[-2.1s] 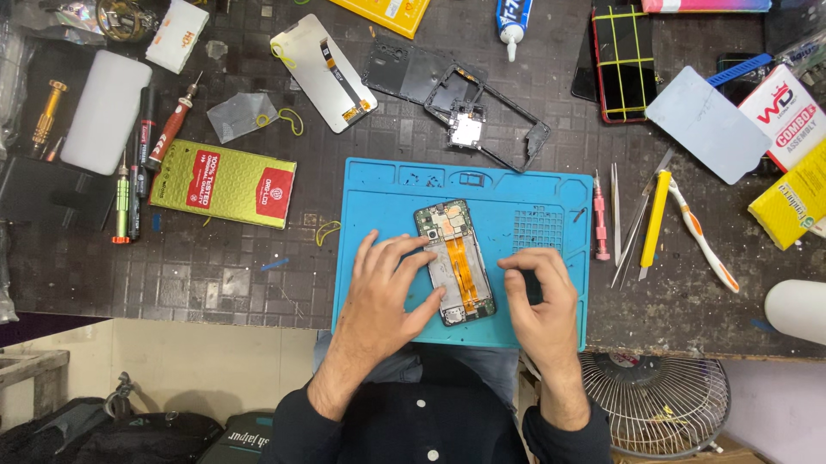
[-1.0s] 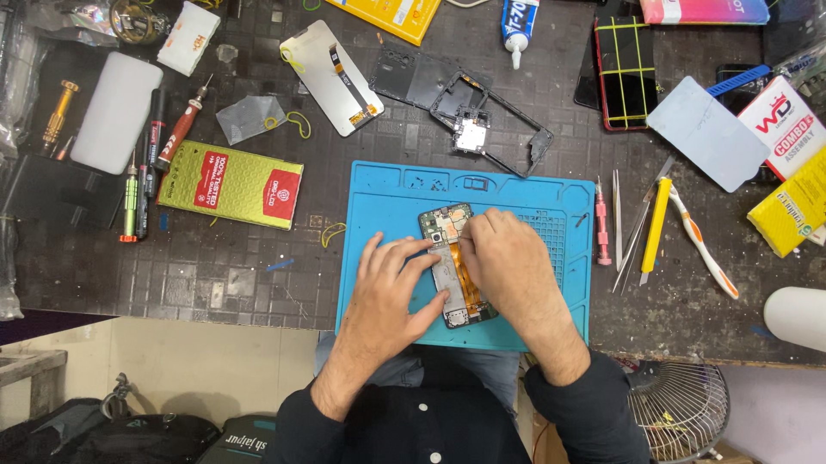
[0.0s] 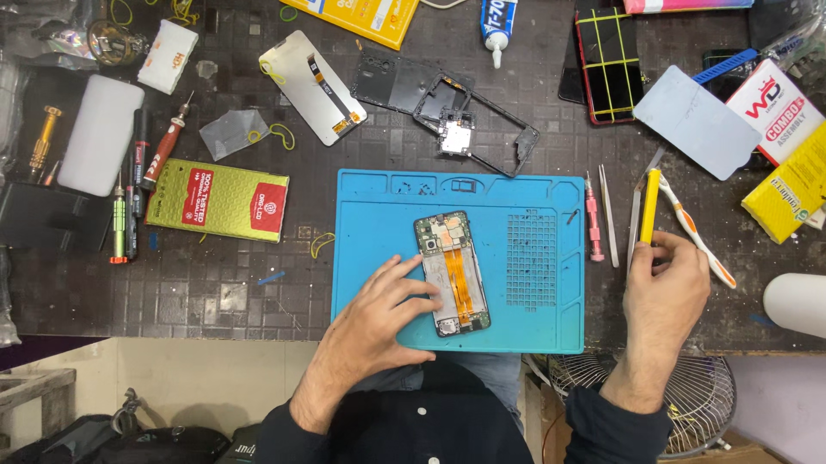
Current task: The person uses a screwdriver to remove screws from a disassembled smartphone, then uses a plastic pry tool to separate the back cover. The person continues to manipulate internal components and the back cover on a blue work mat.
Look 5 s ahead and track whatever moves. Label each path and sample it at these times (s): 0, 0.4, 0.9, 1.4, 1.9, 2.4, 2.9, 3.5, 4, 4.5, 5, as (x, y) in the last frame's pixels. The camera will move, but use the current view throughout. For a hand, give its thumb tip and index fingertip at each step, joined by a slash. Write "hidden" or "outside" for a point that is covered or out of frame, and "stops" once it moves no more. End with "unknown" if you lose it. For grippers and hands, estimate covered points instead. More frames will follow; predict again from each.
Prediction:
opened smartphone chassis: (452, 273) (453, 279) (457, 282) (454, 281) (458, 279) (473, 277) (470, 279) (471, 279) (470, 289) (470, 289) (466, 282)
yellow utility knife: (649, 217) (745, 246) (487, 271) (482, 277) (481, 295) (496, 280) (497, 277) (497, 270) (540, 270) (578, 301) (517, 243)
orange flex cable: (458, 282) (459, 288) (463, 292) (460, 290) (467, 287) (477, 274) (477, 277) (477, 276) (480, 286) (480, 286) (475, 275)
left hand: (429, 362)/(436, 309) (434, 352)/(435, 331) (430, 361)/(431, 323) (421, 361)/(418, 315) (423, 361)/(407, 316) outside outside (280, 342)/(266, 332) (269, 394)/(261, 389) (462, 332)/(449, 290) (449, 303)/(438, 247)
right hand: (642, 247)/(653, 243) (683, 273)/(699, 269) (517, 299)/(513, 281) (492, 282)/(498, 263) (440, 329)/(486, 300) (498, 318)/(496, 271) (488, 314)/(497, 275) (495, 309)/(501, 272) (521, 281)/(522, 266) (545, 299)/(556, 283) (503, 246)/(500, 238)

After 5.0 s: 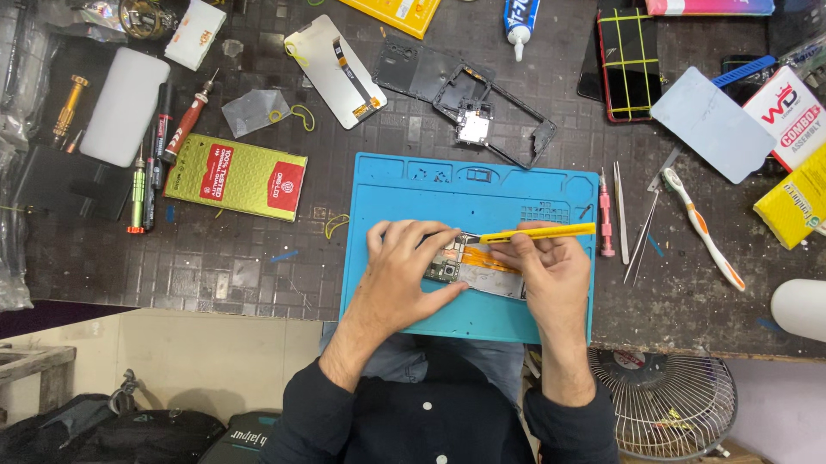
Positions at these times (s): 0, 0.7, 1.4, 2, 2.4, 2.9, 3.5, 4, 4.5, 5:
yellow utility knife: (533, 233) (526, 219) (518, 211) (520, 211) (542, 204) (543, 201) (545, 192) stops
right hand: (519, 235)/(516, 229) (513, 221)/(512, 220) (505, 210)/(500, 216) (507, 210)/(503, 215) (533, 200)/(525, 206) (512, 234)/(514, 212) (473, 258)/(467, 239) (467, 259)/(467, 246) (473, 258)/(469, 246) (474, 252)/(469, 243)

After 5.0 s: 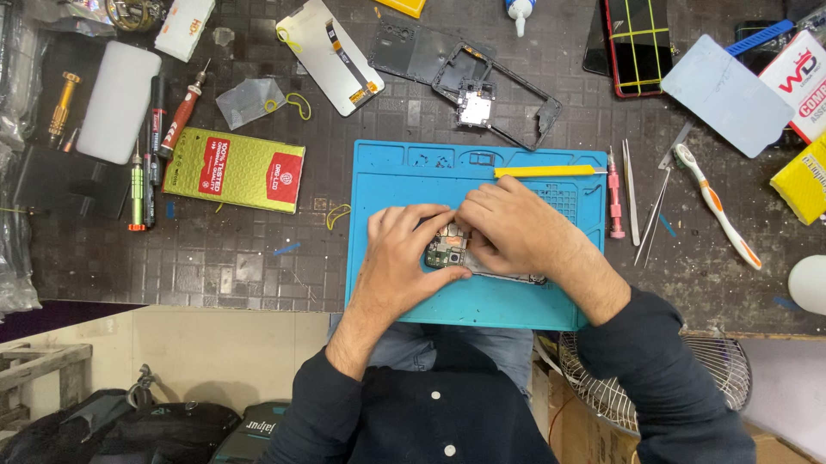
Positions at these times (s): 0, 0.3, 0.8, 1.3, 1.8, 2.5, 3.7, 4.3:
orange flex cable: hidden hidden hidden hidden hidden (508, 246) (504, 245) (491, 248)
right hand: (477, 237)/(472, 227) (477, 252)/(470, 240) (463, 248)/(472, 240) (462, 259)/(470, 246) (471, 252)/(475, 247) (520, 250)/(505, 235) (640, 240)/(676, 225) (640, 219)/(664, 213)

